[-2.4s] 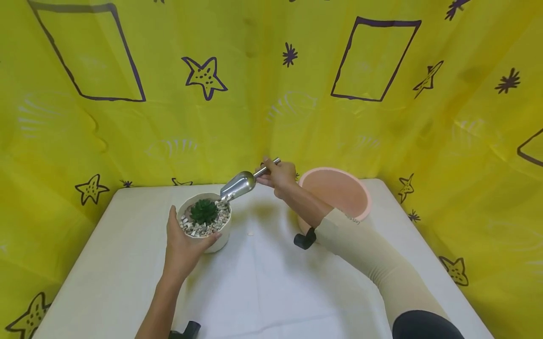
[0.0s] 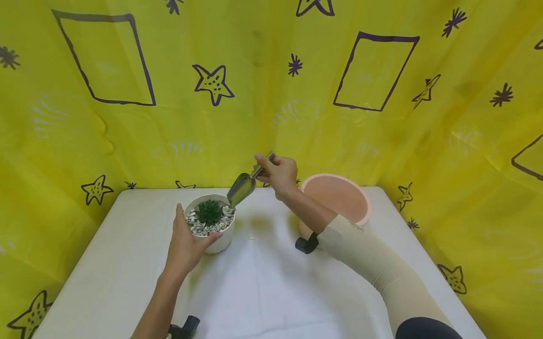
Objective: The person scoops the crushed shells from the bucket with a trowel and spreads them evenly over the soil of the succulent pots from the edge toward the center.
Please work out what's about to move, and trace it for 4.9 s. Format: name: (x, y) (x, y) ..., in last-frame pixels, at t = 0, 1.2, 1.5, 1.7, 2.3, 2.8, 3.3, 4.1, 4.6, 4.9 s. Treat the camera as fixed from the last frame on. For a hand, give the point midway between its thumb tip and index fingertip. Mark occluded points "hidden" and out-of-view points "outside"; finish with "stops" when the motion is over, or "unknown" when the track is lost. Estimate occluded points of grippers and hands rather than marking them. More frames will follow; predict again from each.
metal scoop trowel: (245, 185) (324, 172) (329, 173) (331, 173) (329, 184) (325, 193) (325, 196) (326, 199) stops
right hand: (262, 158) (352, 153) (357, 153) (359, 153) (350, 163) (338, 173) (334, 178) (332, 183) stops

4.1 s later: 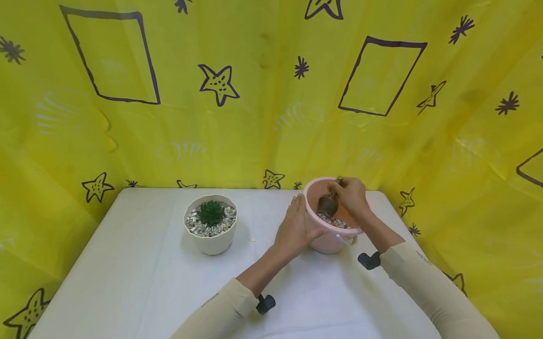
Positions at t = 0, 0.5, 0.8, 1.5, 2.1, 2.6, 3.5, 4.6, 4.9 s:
metal scoop trowel: (329, 202) (329, 203) (329, 204) (331, 210) (330, 210) (332, 214) (331, 217) (328, 216) (327, 215)
right hand: (335, 187) (335, 186) (337, 186) (340, 190) (336, 190) (338, 195) (333, 200) (334, 198) (338, 197)

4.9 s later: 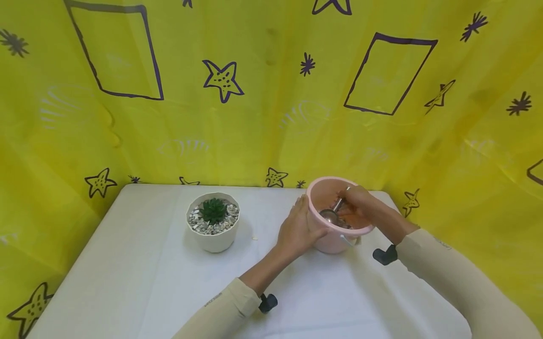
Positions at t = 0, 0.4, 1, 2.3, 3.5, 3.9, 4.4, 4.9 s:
metal scoop trowel: (331, 215) (332, 211) (334, 207) (336, 198) (341, 192) (346, 188) (348, 185) (340, 180)
scoopful of crushed shells: hidden (326, 217) (328, 212) (324, 203) (327, 194) (338, 189) (342, 186) (333, 181)
right hand: (342, 197) (344, 194) (349, 188) (356, 182) (364, 180) (370, 180) (372, 179) (364, 173)

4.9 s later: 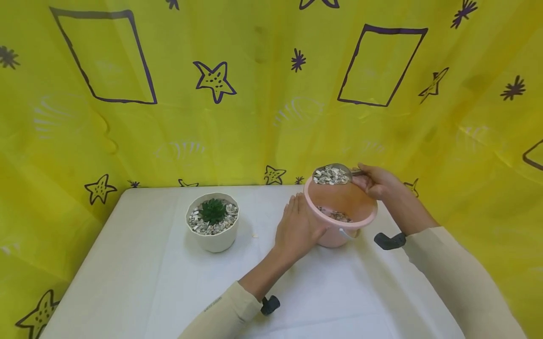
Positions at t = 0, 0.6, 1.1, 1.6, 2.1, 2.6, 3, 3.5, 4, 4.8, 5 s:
metal scoop trowel: (337, 174) (309, 168) (290, 170) (277, 173) (263, 176) (254, 184) stops
scoopful of crushed shells: (330, 176) (303, 170) (285, 173) (272, 176) (258, 180) (249, 189) stops
left hand: (319, 209) (296, 206) (267, 202) (240, 203) (217, 210) (215, 215) stops
right hand: (360, 166) (333, 157) (315, 158) (301, 159) (286, 162) (277, 168) (275, 167) stops

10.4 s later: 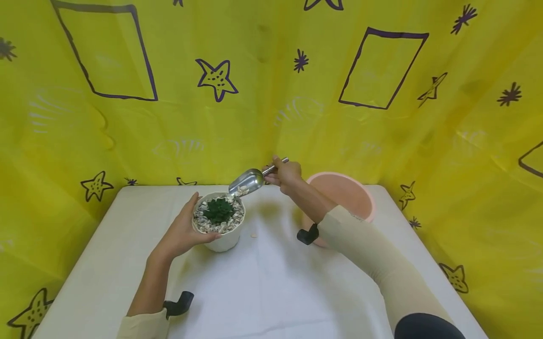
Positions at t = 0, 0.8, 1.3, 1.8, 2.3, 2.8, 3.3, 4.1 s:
metal scoop trowel: (251, 181) (235, 178) (232, 174) (250, 155) (327, 159) (340, 197) (334, 209) hidden
right hand: (276, 161) (260, 156) (256, 151) (282, 132) (355, 126) (353, 166) (338, 185) unknown

